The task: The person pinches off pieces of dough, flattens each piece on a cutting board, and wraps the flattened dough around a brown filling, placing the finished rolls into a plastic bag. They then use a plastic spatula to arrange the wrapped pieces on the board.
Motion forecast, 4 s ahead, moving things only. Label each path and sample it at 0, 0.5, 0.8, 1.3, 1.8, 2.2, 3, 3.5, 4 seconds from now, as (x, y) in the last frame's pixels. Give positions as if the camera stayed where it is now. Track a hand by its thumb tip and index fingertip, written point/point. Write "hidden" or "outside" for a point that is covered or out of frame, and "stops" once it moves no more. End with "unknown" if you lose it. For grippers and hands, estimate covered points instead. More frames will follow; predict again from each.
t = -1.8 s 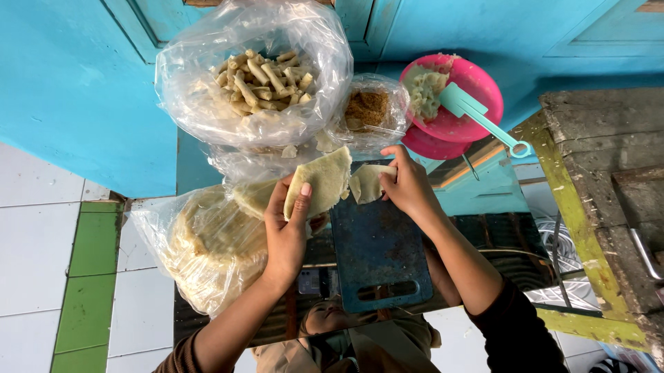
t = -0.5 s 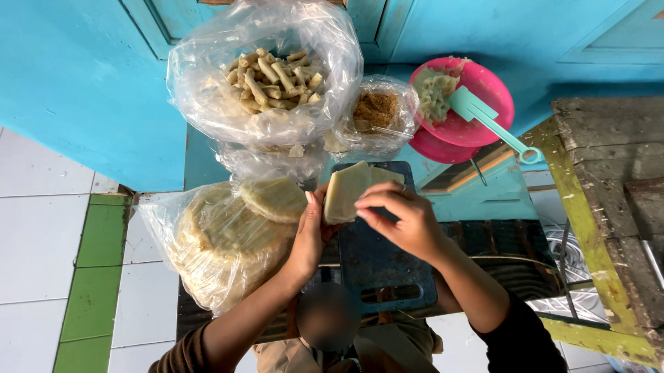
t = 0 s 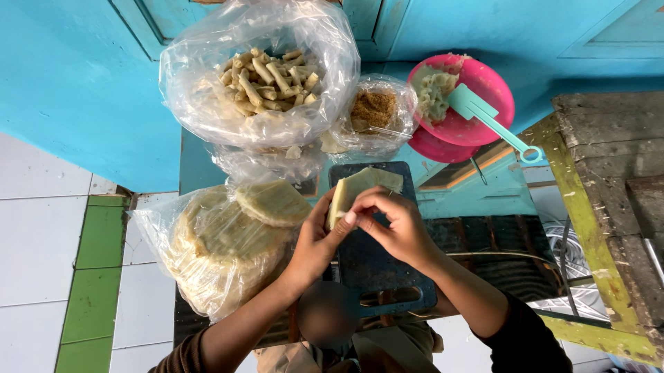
stack of pale dough wrappers: (349, 194) (352, 216) (351, 212) (320, 174) (329, 181) (347, 192) (359, 200) stops
thin pale dough wrapper: hidden (366, 194) (398, 186) (365, 188) (373, 193) (374, 192) (377, 187) stops
left hand: (351, 217)/(346, 186) (347, 216)/(348, 193) (334, 209)/(342, 193) (301, 185)/(304, 162) (314, 188)/(320, 168) (304, 185)/(337, 174) (317, 212)/(347, 186) (322, 212)/(349, 188) (325, 213)/(349, 188)
right hand: (356, 218)/(357, 210) (377, 188)/(380, 171) (415, 172)/(425, 139) (385, 177)/(388, 158) (389, 186)/(390, 164) (374, 190)/(378, 185) (351, 231)/(355, 221) (357, 220)/(362, 213) (357, 225)/(359, 219)

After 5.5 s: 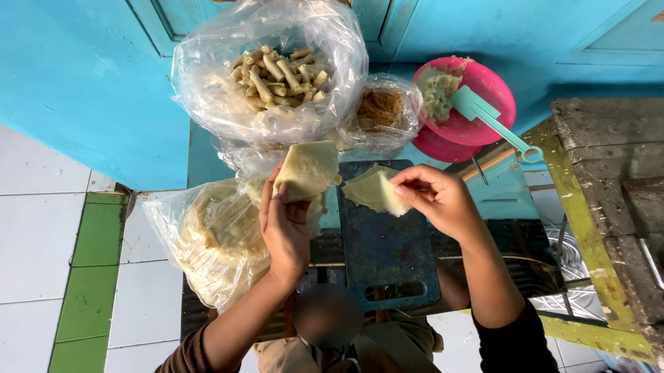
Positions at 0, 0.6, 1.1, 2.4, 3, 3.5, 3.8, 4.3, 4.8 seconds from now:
stack of pale dough wrappers: (309, 171) (324, 183) (322, 183) (330, 190) (331, 189) (334, 190) (352, 198) stops
thin pale dough wrapper: (377, 192) (376, 204) (382, 200) (388, 199) (386, 199) (382, 194) stops
left hand: (280, 192)/(285, 164) (297, 195)/(306, 170) (293, 196)/(301, 169) (303, 201)/(312, 177) (302, 201)/(312, 177) (306, 203)/(316, 177) (326, 209)/(346, 185) (326, 218)/(349, 190) (351, 225)/(349, 193)
right hand: (400, 192)/(396, 184) (396, 190)/(395, 180) (388, 194)/(387, 178) (377, 199)/(392, 171) (400, 185)/(398, 181) (393, 185)/(385, 179) (357, 221)/(361, 208) (357, 227)/(358, 217) (360, 220)/(360, 215)

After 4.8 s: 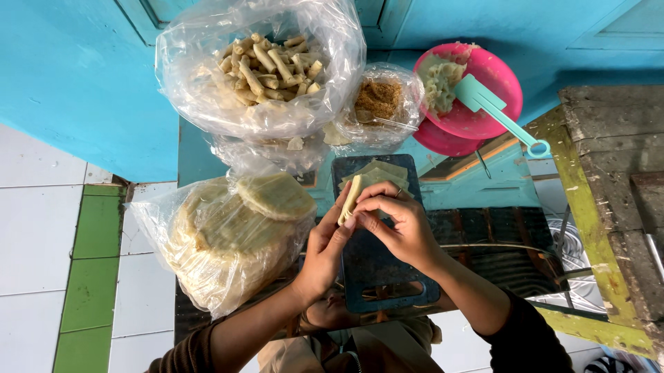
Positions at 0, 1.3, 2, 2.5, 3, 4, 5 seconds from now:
stack of pale dough wrappers: (351, 198) (342, 191) (325, 173) (327, 174) (344, 191) (370, 210) (373, 221)
thin pale dough wrapper: hidden (414, 192) (368, 211) (380, 207) (399, 206) stops
left hand: (348, 220)/(347, 187) (308, 194)/(330, 176) (281, 179)/(307, 152) (302, 180)/(307, 167) (329, 193)/(339, 174) (355, 233)/(374, 199) (367, 226)/(347, 209)
right hand: (358, 216)/(358, 211) (445, 174)/(441, 165) (399, 194)/(395, 183) (408, 192)/(408, 174) (395, 201)/(400, 188) (386, 213)/(379, 217) (388, 230)/(393, 216)

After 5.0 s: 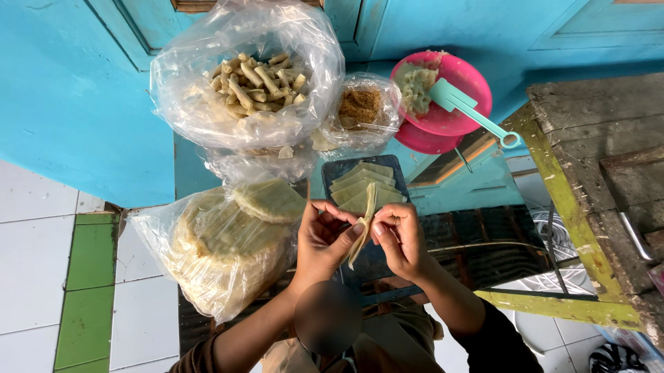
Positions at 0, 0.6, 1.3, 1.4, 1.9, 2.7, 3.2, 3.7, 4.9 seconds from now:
stack of pale dough wrappers: (363, 222) (365, 222) (351, 219) (351, 218) (338, 213) (334, 208) (323, 196) (330, 199) (343, 211)
thin pale dough wrapper: hidden hidden hidden hidden (353, 212) (388, 193) (376, 209) (375, 211) hidden
left hand: (358, 227)/(338, 212) (361, 237)/(345, 212) (343, 222)/(346, 214) (338, 218)/(342, 212) (329, 215)/(332, 205) (306, 202)/(315, 200) (291, 194)/(298, 193) (300, 195)/(309, 193) (346, 218)/(345, 206)
right hand: (378, 229)/(382, 215) (375, 231)/(385, 212) (366, 228)/(377, 209) (369, 224)/(380, 207) (362, 214)/(358, 205) (413, 179)/(407, 177) (390, 207)/(388, 186) (385, 206)/(387, 182) (350, 235)/(361, 215)

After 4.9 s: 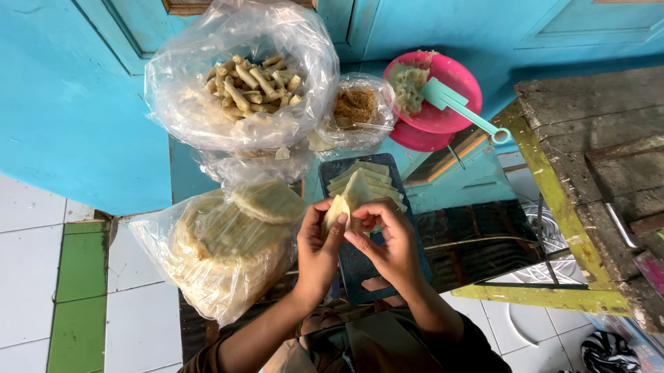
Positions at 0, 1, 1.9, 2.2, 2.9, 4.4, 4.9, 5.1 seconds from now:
stack of pale dough wrappers: (339, 210) (328, 196) (347, 210) (348, 206) (346, 198) (348, 193) (351, 205) (354, 212)
thin pale dough wrapper: (357, 192) (363, 227) (377, 218) (371, 215) (371, 213) (385, 211) stops
left hand: (342, 217)/(341, 205) (316, 199)/(315, 194) (338, 212)/(346, 201) (366, 249)/(351, 193) (357, 231)/(348, 187) (354, 215)/(352, 188) (349, 214)/(329, 184) (357, 232)/(335, 190)
right hand: (347, 233)/(358, 213) (375, 217)/(377, 209) (377, 239)/(382, 221) (379, 233)/(380, 222) (370, 245)/(373, 237) (419, 232)/(425, 225) (420, 186)/(423, 182) (370, 221)/(371, 213)

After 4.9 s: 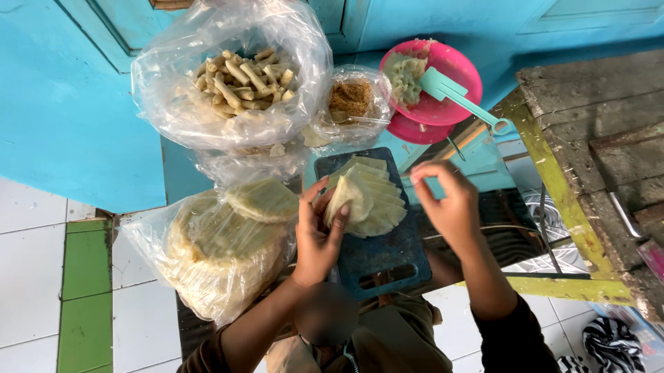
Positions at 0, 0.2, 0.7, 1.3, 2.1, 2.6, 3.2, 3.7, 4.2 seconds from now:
stack of pale dough wrappers: (349, 200) (351, 208) (350, 205) (349, 219) (314, 206) (327, 212) (344, 209) (360, 215) (359, 223)
thin pale dough wrapper: hidden hidden hidden (385, 201) (412, 217) (371, 231) (380, 225) stops
left hand: (346, 209)/(326, 179) (354, 227)/(332, 186) (361, 235)/(335, 191) (335, 221)/(321, 183) (288, 204)/(280, 183) (306, 206)/(299, 185) (324, 214)/(318, 189) (350, 242)/(341, 193) (350, 237)/(337, 195)
right hand: (418, 179)/(421, 175) (368, 217)/(368, 208) (362, 223)/(365, 211) (409, 190)/(396, 185) (411, 210)/(411, 195) (389, 219)/(392, 201) (398, 214)/(402, 202) (363, 239)/(372, 223) (389, 226)/(385, 222)

